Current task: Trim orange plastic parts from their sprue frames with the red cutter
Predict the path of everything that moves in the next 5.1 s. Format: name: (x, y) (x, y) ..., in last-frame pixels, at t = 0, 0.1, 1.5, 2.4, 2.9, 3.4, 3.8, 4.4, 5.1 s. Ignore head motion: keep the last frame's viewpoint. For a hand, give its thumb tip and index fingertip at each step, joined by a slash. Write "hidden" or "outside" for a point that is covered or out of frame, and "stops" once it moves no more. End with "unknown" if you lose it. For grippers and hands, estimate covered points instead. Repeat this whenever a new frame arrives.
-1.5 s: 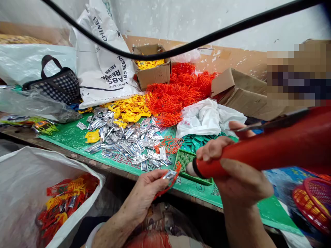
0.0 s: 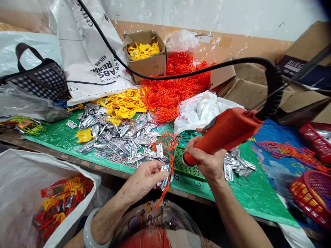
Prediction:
red electric screwdriver: (223, 134) (223, 134) (249, 151) (252, 179) (250, 141) (249, 69) (251, 94) stops
orange toy car frame with green roof: (166, 180) (167, 180) (165, 190) (165, 194) (158, 189) (143, 172) (139, 169) (130, 177) (157, 183)
yellow toy car hood: hidden hidden hidden hidden hidden hidden hidden (144, 143) (165, 163)
left hand: (171, 172)/(166, 178) (172, 171)/(166, 178) (174, 179)/(169, 182) (178, 178)/(176, 185) (162, 191)/(162, 183) (133, 163)/(141, 162) (125, 177)/(132, 165) (133, 159)/(139, 155) (165, 188)/(175, 163)
right hand: (189, 147)/(193, 145) (187, 148)/(191, 146) (189, 185)/(195, 137) (168, 199)/(179, 173) (207, 150)/(219, 123) (168, 122)/(168, 109) (126, 118)/(127, 113) (147, 138)/(143, 134) (160, 182)/(160, 156)

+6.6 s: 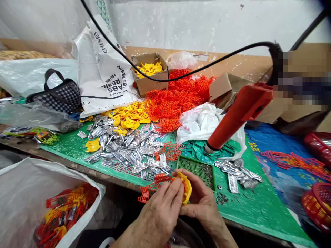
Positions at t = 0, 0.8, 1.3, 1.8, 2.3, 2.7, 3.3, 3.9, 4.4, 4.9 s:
red electric screwdriver: (238, 115) (238, 115) (238, 115) (248, 95) (236, 103) (230, 100) (223, 133) (219, 138) (222, 137) (232, 144)
orange toy car frame with green roof: (158, 187) (165, 226) (162, 225) (160, 221) (163, 218) (165, 219) (167, 218) (166, 217) (167, 219) (169, 220)
yellow toy car hood: (185, 187) (173, 190) (171, 191) (168, 188) (169, 188) (170, 188) (171, 187) (170, 186) (171, 188) (173, 189)
left hand: (176, 205)/(186, 184) (170, 183)/(172, 191) (173, 194)/(173, 198) (172, 194)/(172, 196) (173, 193)/(172, 200) (174, 192)/(174, 197) (174, 191)/(176, 195) (174, 191)/(175, 194) (175, 191)/(176, 196) (176, 193)/(176, 197)
right hand: (181, 213)/(182, 172) (171, 190)/(164, 186) (178, 185)/(170, 180) (216, 121)/(221, 112) (195, 134)/(206, 133) (197, 128)/(204, 121) (187, 151)/(193, 152) (186, 153)/(191, 152) (188, 153)/(194, 150) (192, 162)/(204, 135)

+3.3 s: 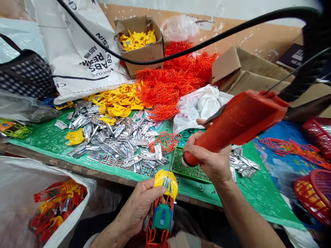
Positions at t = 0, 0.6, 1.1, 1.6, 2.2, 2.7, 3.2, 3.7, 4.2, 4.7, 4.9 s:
red electric screwdriver: (235, 124) (227, 129) (233, 129) (261, 144) (251, 149) (257, 148) (258, 151) (258, 154) (272, 163) (274, 169) (276, 167)
yellow toy car hood: (166, 183) (166, 182) (167, 184) (168, 185) (167, 184) (167, 182) (167, 185) (170, 188) (173, 189) (173, 189) (171, 187)
left hand: (170, 188)/(172, 191) (170, 187)/(171, 189) (171, 187)/(172, 191) (172, 189)/(173, 192) (171, 186)/(172, 188) (173, 185)/(172, 190) (177, 186)/(174, 196) (173, 190)/(174, 191) (169, 189)/(178, 190) stops
right hand: (186, 145)/(193, 147) (184, 147)/(190, 146) (188, 148)/(194, 144) (195, 165)/(213, 128) (185, 169)/(194, 141) (182, 165)/(190, 158) (176, 168)/(182, 175) (177, 170)/(185, 171) (195, 181)/(211, 135) (198, 191)/(203, 156) (200, 187)/(212, 139)

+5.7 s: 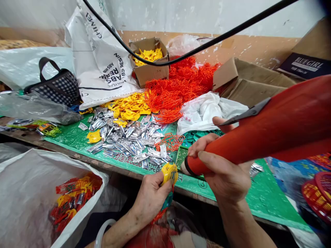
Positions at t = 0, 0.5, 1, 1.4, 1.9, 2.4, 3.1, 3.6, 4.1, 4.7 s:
red electric screwdriver: (264, 131) (272, 130) (273, 127) (268, 131) (277, 136) (287, 141) (302, 144) (313, 146) (301, 142) (287, 137)
orange toy car frame with green roof: (164, 203) (168, 206) (165, 207) (160, 197) (164, 199) (162, 201) (162, 202) (163, 203) (167, 200) (174, 208)
yellow toy car hood: (170, 174) (172, 178) (169, 175) (164, 164) (169, 168) (169, 171) (169, 172) (170, 172) (170, 171) (177, 178)
left hand: (174, 179)/(173, 189) (177, 183)/(173, 197) (170, 178)/(172, 179) (163, 169)/(172, 169) (167, 171)/(173, 171) (167, 173)/(173, 172) (166, 175)/(172, 174) (167, 176)/(172, 174) (170, 175)/(172, 172) (178, 181)/(182, 179)

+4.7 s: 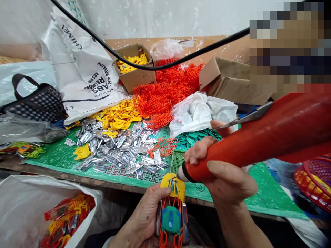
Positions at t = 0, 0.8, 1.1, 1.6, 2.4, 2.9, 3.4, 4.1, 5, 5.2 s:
red electric screwdriver: (264, 138) (263, 139) (263, 145) (259, 156) (254, 162) (227, 137) (220, 138) (220, 139) (232, 155) (229, 158)
orange toy car frame with green roof: (171, 220) (170, 224) (171, 222) (172, 221) (169, 218) (166, 216) (167, 213) stops
yellow toy car hood: (173, 186) (173, 188) (172, 187) (171, 187) (169, 184) (166, 184) (166, 182) stops
left hand: (173, 189)/(178, 186) (173, 191)/(177, 188) (174, 191)/(178, 190) (175, 191)/(177, 195) (171, 188)/(174, 190) (169, 188)/(170, 194) (169, 186)/(171, 188) (170, 186)/(170, 190) (169, 183)/(170, 186) (168, 183)/(169, 186)
right hand: (207, 163)/(215, 131) (209, 165)/(217, 133) (199, 170)/(209, 134) (187, 176)/(198, 153) (186, 174)/(204, 141) (187, 154)/(193, 151) (183, 156)/(187, 156) (183, 156)/(188, 155) (191, 172)/(204, 136) (187, 173)/(199, 139)

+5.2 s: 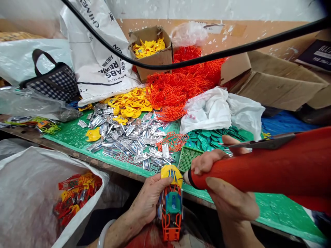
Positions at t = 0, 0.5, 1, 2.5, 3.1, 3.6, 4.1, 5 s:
red electric screwdriver: (269, 169) (266, 171) (272, 175) (254, 146) (260, 141) (260, 145) (254, 148) (251, 160)
orange toy car frame with green roof: (172, 207) (172, 207) (171, 210) (171, 199) (172, 198) (172, 200) (172, 200) (171, 204)
yellow toy car hood: (172, 176) (171, 176) (171, 177) (173, 174) (176, 172) (178, 173) (176, 173) (178, 176)
left hand: (176, 178)/(176, 181) (176, 179)/(176, 181) (177, 181)/(176, 184) (174, 178)/(178, 174) (173, 173)/(176, 177) (174, 170)/(176, 175) (174, 171)/(176, 175) (174, 173)/(175, 178)
right hand: (207, 175)/(226, 140) (199, 177)/(219, 144) (193, 181)/(212, 151) (193, 156)/(198, 154) (201, 153)/(209, 142) (214, 159)/(228, 123) (200, 165)/(214, 127) (194, 176)/(199, 142)

